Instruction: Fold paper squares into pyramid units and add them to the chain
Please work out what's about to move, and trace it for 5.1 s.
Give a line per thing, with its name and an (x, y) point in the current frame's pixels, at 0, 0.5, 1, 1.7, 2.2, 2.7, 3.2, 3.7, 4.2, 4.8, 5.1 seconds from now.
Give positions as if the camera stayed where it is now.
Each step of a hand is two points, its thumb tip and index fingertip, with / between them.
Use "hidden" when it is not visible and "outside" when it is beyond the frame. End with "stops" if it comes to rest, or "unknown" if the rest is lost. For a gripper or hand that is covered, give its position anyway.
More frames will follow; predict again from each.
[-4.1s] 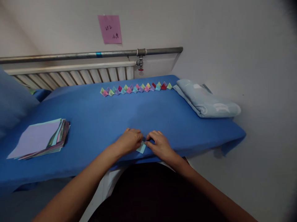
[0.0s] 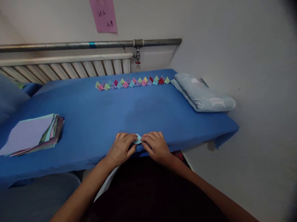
light blue folded origami paper: (138, 139) (137, 137) (137, 137) (137, 137) (138, 137) (137, 138) (141, 137) (138, 133) (141, 132) (139, 133) (141, 137)
left hand: (135, 144)/(138, 141) (134, 142)/(136, 137) (133, 137)/(133, 139) (134, 137)/(132, 140) (131, 144)/(140, 140) (129, 145)/(136, 140) (137, 139)/(134, 141) (134, 132)/(135, 136) (139, 132)/(140, 129) (141, 133)/(136, 130) (143, 139)/(138, 132)
right hand: (142, 141)/(140, 141) (142, 138)/(141, 141) (142, 137)/(144, 140) (143, 137)/(144, 140) (142, 136)/(144, 139) (144, 137)/(146, 139) (145, 135)/(146, 135) (143, 134)/(145, 133) (144, 132)/(142, 130) (145, 135)/(141, 134) (140, 132)/(141, 136)

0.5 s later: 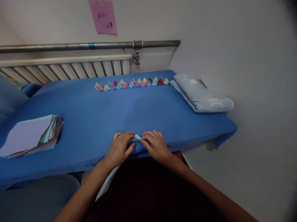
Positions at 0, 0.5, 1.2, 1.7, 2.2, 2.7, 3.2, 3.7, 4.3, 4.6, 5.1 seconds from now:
light blue folded origami paper: (137, 138) (137, 138) (137, 138) (137, 138) (137, 139) (140, 138) (137, 134) (140, 132) (139, 134) (140, 138) (143, 138)
left hand: (134, 143)/(136, 138) (133, 138)/(133, 140) (134, 138)/(131, 141) (131, 145)/(140, 141) (128, 146)/(136, 141) (137, 140)/(133, 142) (134, 133)/(134, 137) (139, 133)/(140, 130) (141, 134)/(135, 131) (142, 140)/(137, 133) (145, 140)/(140, 146)
right hand: (142, 139)/(141, 142) (142, 138)/(143, 141) (142, 138)/(143, 141) (142, 137)/(144, 140) (143, 138)/(146, 140) (145, 136)/(146, 136) (143, 134)/(144, 134) (143, 133)/(141, 131) (144, 136)/(140, 135) (140, 133)/(141, 137) (143, 132)/(145, 137)

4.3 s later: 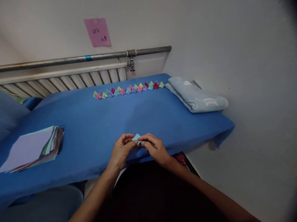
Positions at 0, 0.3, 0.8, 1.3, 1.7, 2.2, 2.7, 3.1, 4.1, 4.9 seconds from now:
light blue folded origami paper: (137, 139) (139, 142) (142, 143) (142, 144) (141, 143) (139, 146) (133, 148) stops
left hand: (139, 139)/(134, 136) (141, 145)/(136, 138) (143, 144)/(139, 151) (144, 147)/(139, 153) (143, 147)/(139, 152) (139, 143)/(136, 149) (134, 147)/(130, 150) (128, 152)/(133, 148) (133, 151)/(134, 149) (131, 146)/(131, 148)
right hand: (143, 141)/(139, 140) (138, 137)/(139, 142) (141, 136)/(144, 142) (141, 136)/(145, 143) (140, 135)/(144, 141) (138, 139)/(140, 144) (136, 153)/(132, 148) (136, 154)/(133, 148) (138, 150)/(136, 149) (137, 144)/(138, 146)

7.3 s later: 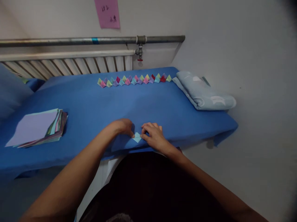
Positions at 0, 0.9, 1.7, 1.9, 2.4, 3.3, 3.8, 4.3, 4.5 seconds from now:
light blue folded origami paper: (137, 138) (137, 134) (141, 137) (142, 130) (144, 127) (140, 131) (140, 135) stops
left hand: (133, 136)/(131, 133) (132, 134)/(133, 133) (142, 136)/(139, 138) (141, 129)/(138, 131) (142, 127)/(141, 129) (137, 131)/(140, 132) (138, 139)/(141, 138) (138, 137)/(139, 136) (138, 136)/(138, 137)
right hand: (142, 133)/(142, 135) (142, 137)/(140, 132) (142, 136)/(141, 133) (142, 132)/(144, 127) (143, 130)/(143, 132) (143, 132)/(140, 134) (143, 139)/(140, 136) (144, 136)/(142, 136) (143, 135)/(142, 136)

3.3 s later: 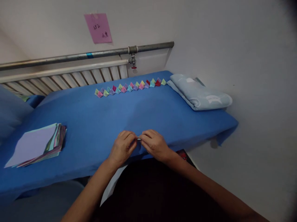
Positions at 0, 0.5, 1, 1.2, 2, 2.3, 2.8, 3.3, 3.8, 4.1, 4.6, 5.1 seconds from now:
left hand: (136, 140)/(139, 140) (137, 147)/(140, 146) (137, 146)/(138, 145) (137, 144)/(137, 145) (136, 142)/(135, 145) (135, 142)/(135, 145) (136, 141)/(136, 144) (136, 142)/(135, 144) (135, 143)/(132, 144) (135, 143)/(131, 145) (136, 143)/(131, 145) (134, 145)/(130, 144)
right hand: (141, 140)/(139, 141) (142, 147)/(139, 144) (143, 144)/(142, 144) (143, 143)/(142, 144) (143, 141)/(143, 144) (144, 139)/(144, 143) (144, 139)/(144, 143) (140, 140)/(143, 142) (138, 141)/(143, 142) (143, 139)/(144, 139) (142, 141)/(143, 140) (139, 142)/(141, 140)

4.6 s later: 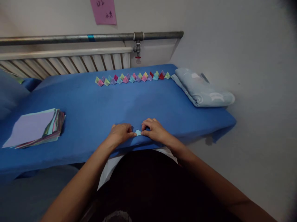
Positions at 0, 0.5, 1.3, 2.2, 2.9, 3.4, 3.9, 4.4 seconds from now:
light blue folded origami paper: (138, 133) (137, 134) (138, 134) (137, 134) (137, 114) (133, 104) stops
left hand: (135, 134)/(130, 136) (133, 136)/(129, 135) (135, 134)/(130, 134) (136, 134)/(130, 134) (128, 111)/(129, 111) (130, 103)/(131, 102) (132, 102)/(132, 103) (131, 101)/(132, 103)
right hand: (141, 133)/(142, 132) (138, 134)/(141, 132) (141, 133)/(142, 132) (139, 134)/(140, 132) (139, 115)/(139, 113) (136, 106)/(133, 103) (135, 101)/(133, 102) (135, 102)/(133, 102)

